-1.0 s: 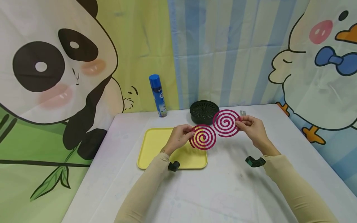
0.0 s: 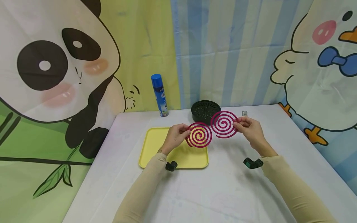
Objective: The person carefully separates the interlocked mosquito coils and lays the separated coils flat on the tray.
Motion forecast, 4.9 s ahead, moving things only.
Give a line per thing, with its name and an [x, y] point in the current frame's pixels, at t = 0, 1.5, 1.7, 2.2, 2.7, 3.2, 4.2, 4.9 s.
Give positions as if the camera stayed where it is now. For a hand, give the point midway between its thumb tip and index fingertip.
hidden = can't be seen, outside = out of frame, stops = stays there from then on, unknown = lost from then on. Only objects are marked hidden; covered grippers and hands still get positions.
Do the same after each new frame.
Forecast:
magenta spiral mosquito coil: [199, 135] [183, 138] [180, 138] [177, 138] [172, 140] [170, 142] [169, 146] [170, 147]
magenta spiral mosquito coil: [224, 125] [209, 134] [208, 134] [204, 136] [201, 137] [197, 138] [196, 139] [195, 141]
left hand: [190, 131] [172, 135] [170, 135] [166, 136] [162, 138] [160, 140] [158, 142] [159, 142]
right hand: [234, 122] [219, 131] [216, 132] [213, 133] [209, 134] [206, 134] [203, 135] [202, 137]

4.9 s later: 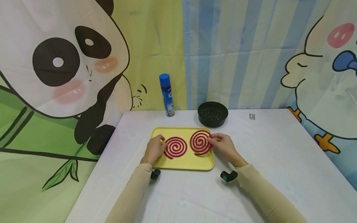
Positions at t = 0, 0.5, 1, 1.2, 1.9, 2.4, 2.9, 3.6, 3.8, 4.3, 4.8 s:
magenta spiral mosquito coil: [175, 147] [176, 147] [171, 147] [169, 146] [164, 145] stops
magenta spiral mosquito coil: [201, 142] [200, 143] [198, 143] [197, 143] [194, 143] [194, 142] [193, 142] [191, 144] stops
left hand: [165, 142] [182, 148] [177, 151] [175, 150] [170, 150] [179, 141] [182, 143] stops
right hand: [208, 138] [208, 137] [206, 138] [205, 138] [201, 139] [202, 138] [201, 139] [200, 141] [199, 142] [198, 144] [198, 147]

